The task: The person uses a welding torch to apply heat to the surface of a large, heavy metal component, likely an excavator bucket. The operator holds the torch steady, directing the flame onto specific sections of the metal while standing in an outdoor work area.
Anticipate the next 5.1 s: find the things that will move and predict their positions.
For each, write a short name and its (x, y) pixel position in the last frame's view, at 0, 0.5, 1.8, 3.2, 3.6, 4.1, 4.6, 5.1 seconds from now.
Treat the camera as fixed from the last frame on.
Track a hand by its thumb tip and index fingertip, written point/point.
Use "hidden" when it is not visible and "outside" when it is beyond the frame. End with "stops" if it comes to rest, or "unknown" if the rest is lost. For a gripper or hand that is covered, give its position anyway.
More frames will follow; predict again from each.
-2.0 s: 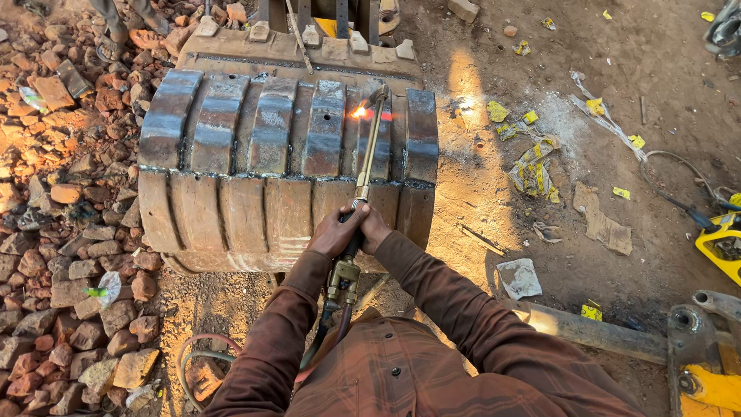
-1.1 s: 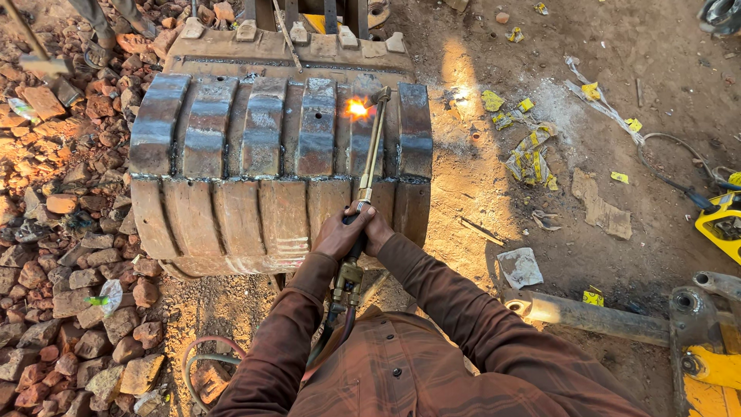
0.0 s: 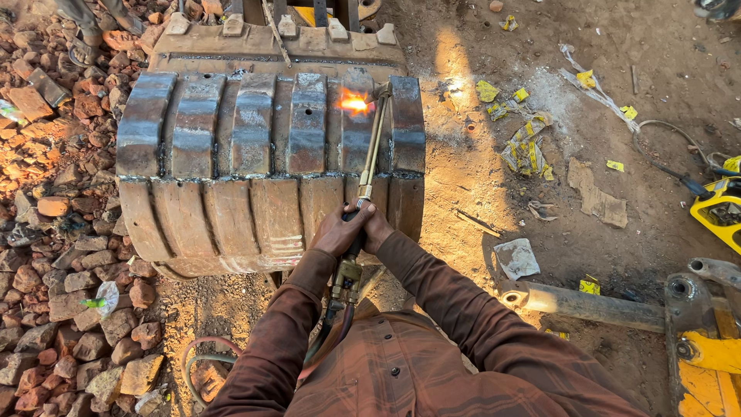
brass gas torch with hoses: (365, 191) (367, 192) (373, 192) (363, 194) (357, 194) (351, 196) (349, 191) (350, 190)
left hand: (370, 211)/(347, 209) (373, 210)/(352, 211) (379, 211)/(357, 208) (370, 213)/(351, 212) (364, 214)/(344, 215) (358, 215)/(336, 220) (356, 210)/(336, 214) (357, 208)/(336, 210)
right hand: (354, 202)/(348, 212) (354, 206)/(349, 211) (360, 204)/(355, 210) (350, 209)/(344, 214) (345, 210)/(340, 216) (339, 213)/(332, 218) (338, 207)/(331, 214) (339, 204)/(335, 212)

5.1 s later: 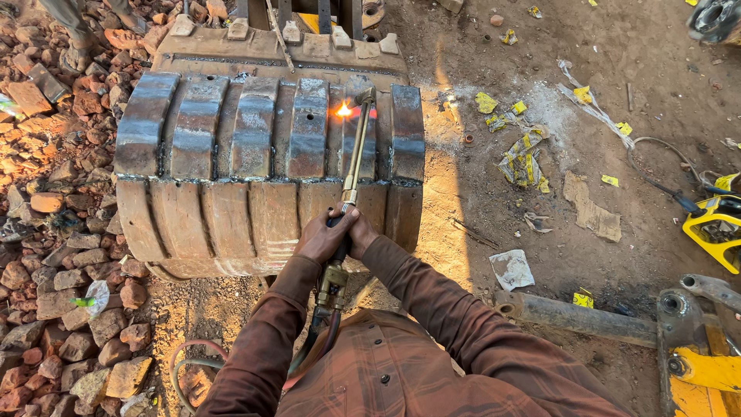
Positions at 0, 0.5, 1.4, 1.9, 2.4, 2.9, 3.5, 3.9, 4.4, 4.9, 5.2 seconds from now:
brass gas torch with hoses: (348, 196) (349, 194) (352, 198) (355, 198) (358, 200) (359, 200) (363, 199) stops
left hand: (355, 214)/(334, 216) (356, 214)/(335, 216) (359, 217)/(338, 218) (360, 217)/(339, 217) (362, 218)/(342, 217) (361, 218)/(343, 216) (364, 218)/(347, 218) (368, 217)/(348, 216) stops

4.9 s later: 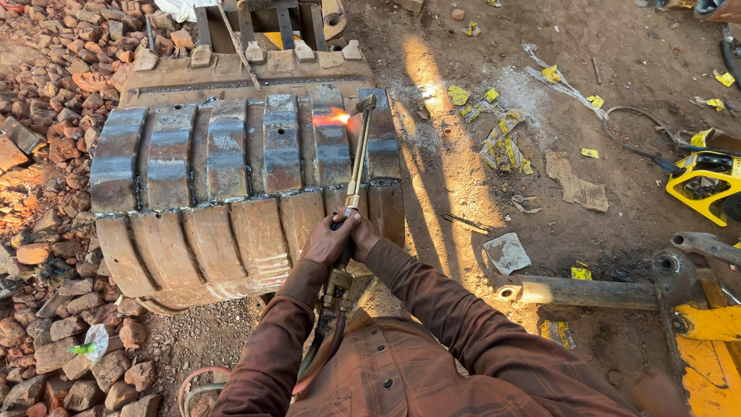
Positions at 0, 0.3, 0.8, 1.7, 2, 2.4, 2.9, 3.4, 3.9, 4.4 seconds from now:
brass gas torch with hoses: (352, 200) (351, 200) (349, 201) (343, 199) (337, 198) (334, 199) (333, 202) (335, 204) (339, 204) (342, 204)
left hand: (356, 218)/(336, 217) (355, 218)/(335, 218) (353, 219)/(336, 222) (347, 216)/(329, 218) (343, 215)/(326, 217) (339, 217)/(323, 219) (340, 218)/(325, 221) (341, 221)/(323, 224) (344, 220)/(328, 225) (347, 219)/(331, 224)
right hand: (338, 215)/(334, 221) (337, 215)/(333, 221) (336, 213)/(333, 221) (330, 212)/(327, 219) (326, 211)/(323, 220) (322, 213)/(319, 220) (323, 214)/(320, 222) (324, 220)/(320, 226) stops

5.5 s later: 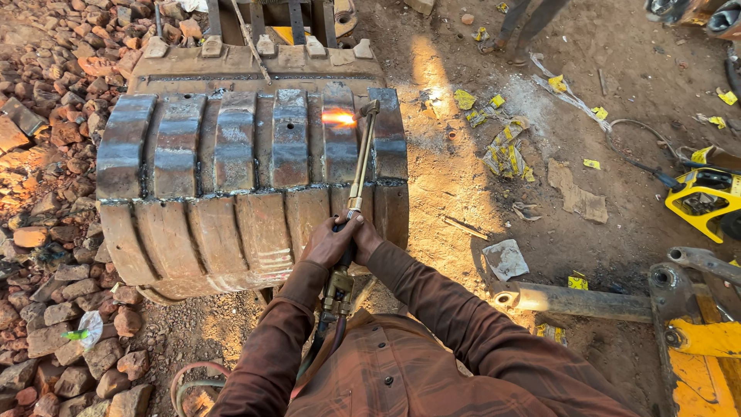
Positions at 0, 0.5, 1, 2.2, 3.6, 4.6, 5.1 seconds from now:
brass gas torch with hoses: (354, 204) (357, 200) (357, 197) (351, 196) (335, 198) (339, 202) (347, 202)
left hand: (358, 219)/(339, 224) (361, 216)/(341, 217) (362, 215)/(341, 213) (355, 213)/(337, 215) (340, 216)/(320, 220) (343, 218)/(325, 222) (351, 219)/(332, 222)
right hand: (342, 212)/(339, 222) (344, 210)/(341, 217) (344, 212)/(336, 217) (338, 204)/(334, 214) (324, 210)/(320, 218) (325, 215)/(321, 222) (334, 210)/(331, 221)

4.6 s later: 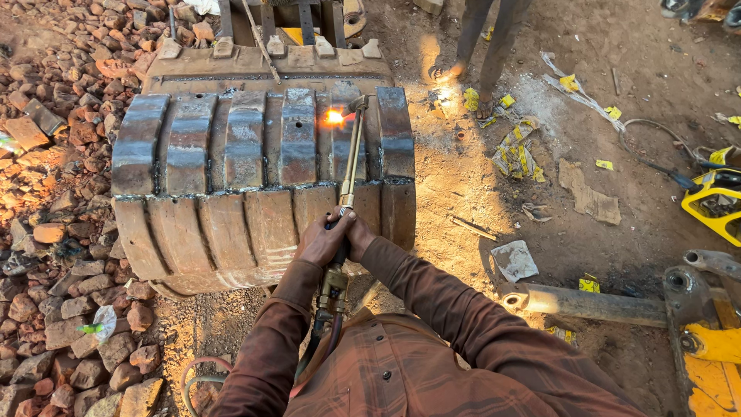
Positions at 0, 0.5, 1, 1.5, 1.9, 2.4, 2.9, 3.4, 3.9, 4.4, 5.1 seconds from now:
brass gas torch with hoses: (346, 200) (354, 201) (358, 202) (363, 202) (364, 200) (364, 198) (362, 197) (362, 198) (356, 197) (349, 196) (347, 197)
left hand: (350, 216)/(333, 221) (358, 218)/(340, 221) (362, 219)/(343, 221) (368, 220)/(347, 221) (368, 217)/(348, 218) (368, 215)/(348, 216) (367, 214)/(348, 215) (367, 214)/(350, 217) (362, 214)/(344, 217) (354, 213)/(336, 216) (351, 214)/(333, 219)
right hand: (333, 213)/(329, 221) (341, 209)/(338, 219) (347, 209)/(342, 221) (350, 213)/(347, 220) (349, 214)/(345, 219) (349, 210)/(346, 215) (349, 210)/(346, 216) (349, 209)/(346, 216) (345, 208)/(341, 216) (338, 207)/(336, 217) (335, 210)/(332, 219)

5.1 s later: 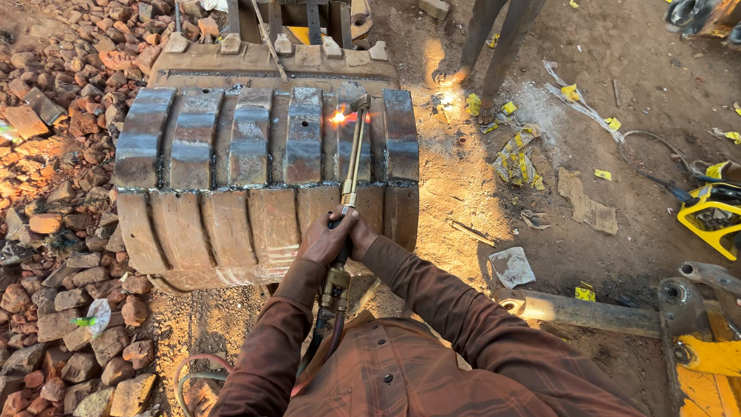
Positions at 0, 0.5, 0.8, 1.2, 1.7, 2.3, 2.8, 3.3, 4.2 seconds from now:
brass gas torch with hoses: (348, 198) (347, 197) (350, 198) (357, 199) (353, 197) (360, 199) (365, 199) stops
left hand: (353, 215)/(334, 220) (353, 214)/(333, 218) (355, 214)/(336, 219) (362, 215)/(345, 220) (359, 213)/(339, 217) (364, 215)/(345, 220) (369, 215)/(350, 218) stops
right hand: (336, 210)/(333, 219) (336, 206)/(333, 216) (337, 210)/(331, 218) (343, 213)/(335, 219) (340, 211)/(336, 218) (346, 212)/(339, 219) (353, 208)/(347, 218) stops

